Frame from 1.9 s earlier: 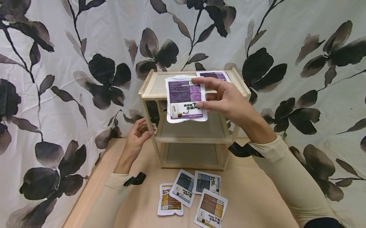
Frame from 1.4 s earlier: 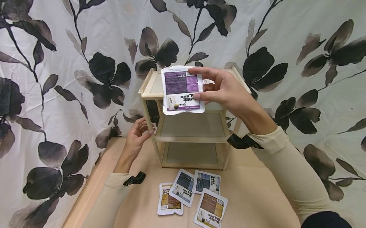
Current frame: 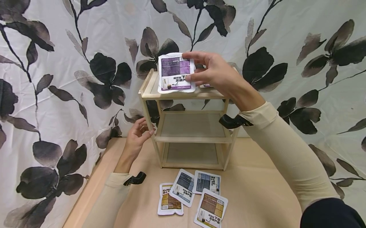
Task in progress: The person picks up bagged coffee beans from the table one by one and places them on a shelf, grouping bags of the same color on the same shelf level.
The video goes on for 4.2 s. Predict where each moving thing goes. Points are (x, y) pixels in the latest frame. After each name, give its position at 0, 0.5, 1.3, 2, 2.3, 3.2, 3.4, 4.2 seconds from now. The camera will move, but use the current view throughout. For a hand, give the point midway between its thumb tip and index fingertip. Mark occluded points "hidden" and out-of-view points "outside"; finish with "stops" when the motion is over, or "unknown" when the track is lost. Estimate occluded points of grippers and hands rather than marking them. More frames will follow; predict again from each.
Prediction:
purple coffee bag: (177, 73) (176, 74) (175, 80) stops
right hand: (189, 67) (187, 68) (190, 70) (196, 66) (196, 70) (200, 97) (200, 103) (200, 137)

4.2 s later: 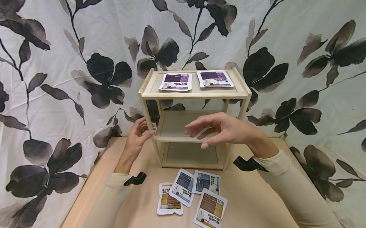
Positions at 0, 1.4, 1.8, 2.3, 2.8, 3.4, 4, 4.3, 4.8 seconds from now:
orange-brown coffee bag: (210, 210) (210, 210) (210, 210) (210, 210) (210, 210) (211, 212) (204, 200) (203, 202) (198, 200)
right hand: (200, 138) (202, 179) (206, 187) (209, 194) (210, 195) (212, 205) (212, 197) (209, 195) (201, 183)

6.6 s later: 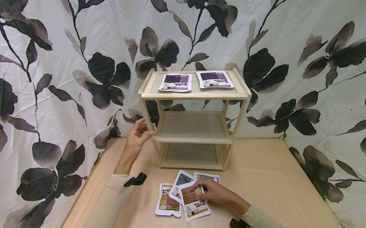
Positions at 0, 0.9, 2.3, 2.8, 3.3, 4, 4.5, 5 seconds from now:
orange-brown coffee bag: (194, 200) (195, 195) (198, 160) (199, 146) (200, 136) (201, 127) (202, 125) (205, 124)
right hand: (197, 194) (199, 188) (206, 154) (208, 142) (210, 131) (210, 121) (211, 119) (216, 118)

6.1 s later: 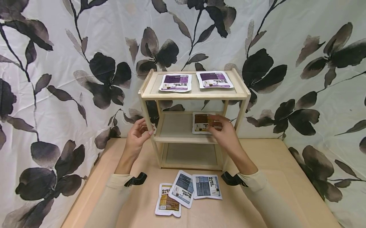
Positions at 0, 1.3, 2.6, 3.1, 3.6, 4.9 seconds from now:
blue-gray coffee bag: (182, 189) (182, 189) (182, 189) (182, 189) (190, 186) (195, 186)
blue-gray coffee bag: (207, 187) (207, 187) (207, 187) (207, 187) (211, 186) (219, 185)
right hand: (212, 122) (184, 155) (169, 176) (163, 187) (167, 190) (167, 190)

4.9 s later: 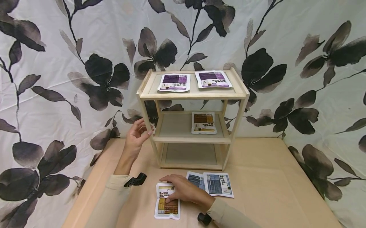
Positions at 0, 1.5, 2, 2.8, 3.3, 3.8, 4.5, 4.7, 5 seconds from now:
orange-brown coffee bag: (168, 201) (177, 205) (175, 200) (171, 194) (172, 189) (172, 188) (175, 182) (174, 181) (175, 179)
right hand: (166, 191) (179, 197) (177, 194) (172, 184) (174, 183) (174, 181) (178, 175) (178, 173) (180, 171)

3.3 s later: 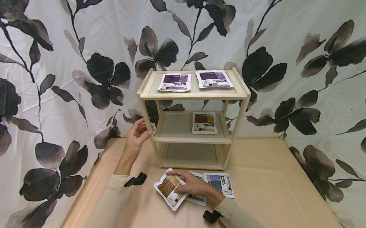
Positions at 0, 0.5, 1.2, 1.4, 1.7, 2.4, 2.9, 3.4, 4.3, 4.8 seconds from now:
orange-brown coffee bag: (172, 189) (172, 188) (175, 182) (175, 181) (175, 179) (176, 168) (178, 160) (178, 153) (179, 140) (180, 133)
right hand: (175, 183) (174, 181) (178, 175) (179, 173) (180, 171) (183, 160) (185, 152) (186, 146) (188, 133) (187, 126)

